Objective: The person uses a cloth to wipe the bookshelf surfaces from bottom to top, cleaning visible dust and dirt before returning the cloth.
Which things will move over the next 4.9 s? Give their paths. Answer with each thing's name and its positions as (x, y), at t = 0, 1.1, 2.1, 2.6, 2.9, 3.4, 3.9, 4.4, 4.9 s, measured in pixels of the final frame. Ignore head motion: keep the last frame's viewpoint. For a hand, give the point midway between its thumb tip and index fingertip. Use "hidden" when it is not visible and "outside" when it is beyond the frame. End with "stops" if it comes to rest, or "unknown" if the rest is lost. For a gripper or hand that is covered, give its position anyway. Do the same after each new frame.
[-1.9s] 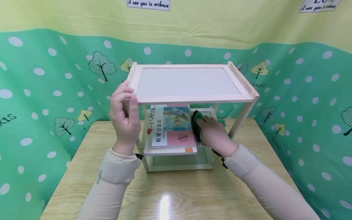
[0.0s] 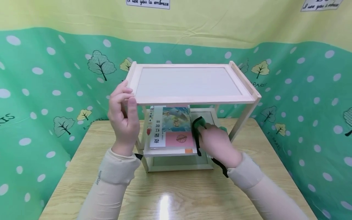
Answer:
green cloth with black trim: (201, 126) (205, 131) (198, 115) (197, 113) (197, 115) (196, 113) (192, 113) (197, 112) (195, 113)
right hand: (200, 137) (200, 140) (197, 125) (195, 123) (197, 126) (194, 119) (193, 112) (199, 117) (198, 119)

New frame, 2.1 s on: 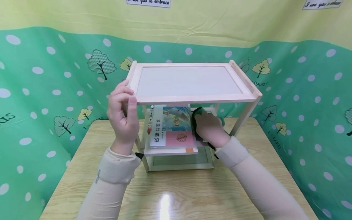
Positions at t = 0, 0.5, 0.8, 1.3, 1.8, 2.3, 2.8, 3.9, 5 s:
green cloth with black trim: (199, 115) (198, 112) (198, 114) (196, 112) (193, 112) (197, 111) (196, 113) (208, 131) (208, 129)
left hand: (129, 99) (129, 98) (129, 97) (129, 98) (129, 97) (129, 95) (128, 91) stops
right hand: (198, 125) (196, 122) (197, 125) (194, 118) (193, 111) (199, 116) (198, 119) (201, 140) (208, 140)

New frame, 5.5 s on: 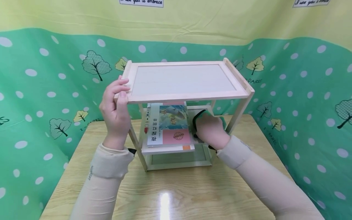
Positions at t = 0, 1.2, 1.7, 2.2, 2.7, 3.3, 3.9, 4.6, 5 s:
green cloth with black trim: (201, 117) (200, 114) (202, 118) (201, 120) (202, 121) (213, 121) (231, 79) (227, 66) (222, 73)
right hand: (199, 126) (198, 127) (199, 128) (195, 125) (194, 128) (206, 134) (220, 84) (221, 65) (220, 75)

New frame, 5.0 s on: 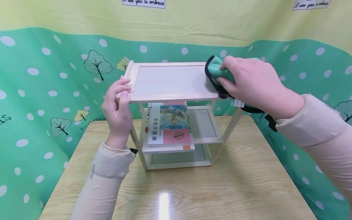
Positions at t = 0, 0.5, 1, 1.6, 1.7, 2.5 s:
green cloth with black trim: (223, 73) (222, 79) (229, 82) (223, 75) (221, 73) (219, 72)
right hand: (221, 75) (219, 80) (220, 81) (213, 74) (212, 72) (211, 71)

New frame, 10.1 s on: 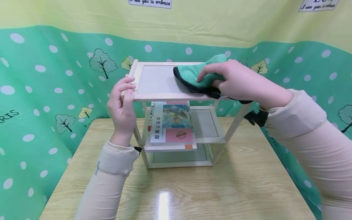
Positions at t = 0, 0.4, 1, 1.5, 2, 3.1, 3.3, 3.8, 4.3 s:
green cloth with black trim: (199, 76) (192, 77) (173, 76) (156, 76) (148, 74) (152, 70) (152, 70) (155, 73) (160, 74)
right hand: (205, 82) (203, 85) (180, 87) (158, 93) (147, 95) (151, 87) (152, 89) (152, 92) (159, 91)

